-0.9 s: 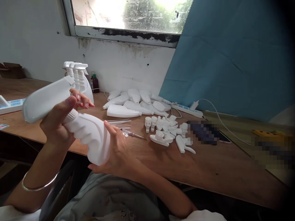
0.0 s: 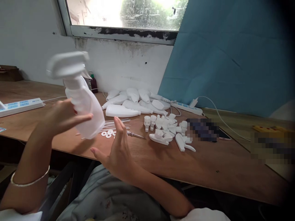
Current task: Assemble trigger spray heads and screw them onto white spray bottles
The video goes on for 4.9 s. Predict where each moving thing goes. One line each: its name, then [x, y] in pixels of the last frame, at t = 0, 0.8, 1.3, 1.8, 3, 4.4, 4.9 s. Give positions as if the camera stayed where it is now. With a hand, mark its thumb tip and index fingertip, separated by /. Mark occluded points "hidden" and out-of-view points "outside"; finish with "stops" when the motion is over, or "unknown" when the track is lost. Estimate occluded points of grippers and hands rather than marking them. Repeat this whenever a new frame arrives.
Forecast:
white trigger spray head: [147, 122] [147, 122] [147, 122] [147, 122] [132, 119] [120, 145] [121, 146]
small white ring washer: hidden hidden hidden hidden [116, 135] [117, 138] [117, 142]
right hand: [92, 150]/[113, 119] [118, 150]/[115, 145] [117, 155]/[114, 153] [126, 141]/[121, 136] [135, 129]/[131, 127] [123, 150]/[119, 143] [123, 149]/[119, 143]

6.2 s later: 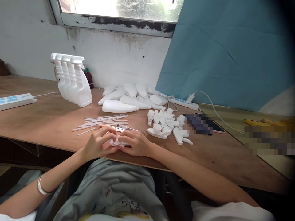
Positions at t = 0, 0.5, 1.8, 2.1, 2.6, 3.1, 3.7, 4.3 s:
thin white dip tube: hidden hidden hidden hidden hidden [102, 125] [91, 76] [108, 89]
left hand: [118, 144]/[115, 141] [119, 144]/[117, 141] [118, 144]/[118, 139] [114, 139]/[115, 133] [84, 127]/[83, 127] [82, 124]/[82, 127] [120, 117]/[116, 117] [122, 130]/[114, 130]
right hand: [120, 147]/[118, 142] [120, 147]/[119, 142] [121, 147]/[120, 137] [120, 147]/[119, 136] [119, 146]/[119, 136] [120, 146]/[119, 137] [119, 146]/[119, 135] [120, 146]/[120, 133]

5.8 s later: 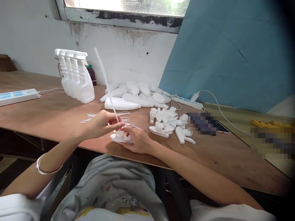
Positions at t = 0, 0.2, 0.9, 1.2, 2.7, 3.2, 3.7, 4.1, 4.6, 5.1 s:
white trigger spray head: [121, 137] [121, 137] [121, 138] [121, 138] [121, 138] [122, 138] [121, 137] [121, 136] [125, 127] [129, 123]
thin white dip tube: [107, 87] [107, 87] [116, 91] [119, 91] [134, 109] [134, 111] [119, 92] [121, 92] [130, 87] [85, 57]
left hand: [125, 125]/[119, 129] [124, 124]/[116, 131] [125, 127]/[116, 133] [125, 126]/[116, 133] [124, 126]/[117, 134] [124, 127]/[119, 134] [118, 127]/[105, 129] [113, 127]/[108, 129] [120, 131]/[115, 131] [124, 124]/[122, 122]
right hand: [121, 143]/[121, 131] [121, 143]/[121, 131] [121, 144]/[122, 132] [121, 143]/[121, 131] [121, 144]/[121, 130] [121, 143]/[121, 131] [121, 143]/[122, 131] [121, 140]/[122, 130] [123, 133]/[129, 121] [124, 132]/[127, 124]

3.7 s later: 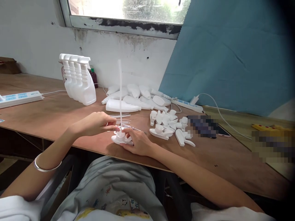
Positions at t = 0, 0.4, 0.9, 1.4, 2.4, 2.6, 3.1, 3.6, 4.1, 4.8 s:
white plastic bottle: [122, 106] [122, 106] [122, 106] [122, 106] [121, 106] [122, 105] [112, 90] [112, 96] [111, 97] [112, 100]
white trigger spray head: [122, 139] [122, 137] [126, 129] [130, 125] [139, 121] [158, 104] [207, 96] [195, 99] [196, 99] [177, 100]
thin white dip tube: [121, 95] [122, 95] [131, 90] [89, 62] [108, 112] [117, 113] [170, 87] [160, 95] [160, 97] [146, 98]
left hand: [119, 129]/[106, 131] [115, 129]/[109, 131] [121, 132]/[116, 133] [125, 126]/[123, 124] [110, 111]/[114, 103] [110, 109]/[113, 102] [97, 90]/[99, 90] [98, 92]/[100, 91] [97, 92]/[100, 91] [99, 94]/[102, 94]
right hand: [122, 145]/[123, 133] [121, 142]/[123, 132] [124, 135]/[129, 123] [125, 133]/[128, 126] [137, 120]/[137, 118] [156, 107]/[159, 106] [210, 97]/[209, 98] [197, 100]/[197, 100] [199, 100]/[200, 100] [172, 100]/[178, 99]

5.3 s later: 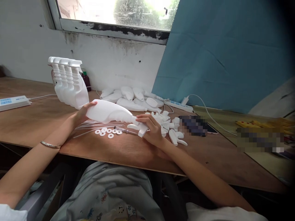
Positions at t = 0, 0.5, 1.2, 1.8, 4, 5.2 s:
white plastic bottle: [109, 112] [109, 113] [108, 112] [107, 112] [101, 116] [102, 116]
right hand: [138, 127]/[136, 122] [135, 129]/[137, 124] [135, 129]/[134, 126] [132, 127]/[136, 127] [129, 131]/[131, 126] [129, 132]/[131, 125]

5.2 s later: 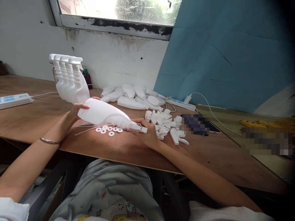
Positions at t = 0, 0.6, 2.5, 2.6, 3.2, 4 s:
white plastic bottle: [103, 114] [103, 114] hidden [83, 97] [87, 96] [86, 97]
white trigger spray head: [138, 128] [139, 124] hidden [75, 66] [79, 64] [77, 63]
right hand: [130, 130]/[132, 123] [133, 120]/[129, 127] [132, 126]/[127, 129] [131, 126]/[126, 130] [127, 131]/[125, 131] [126, 134]/[125, 132]

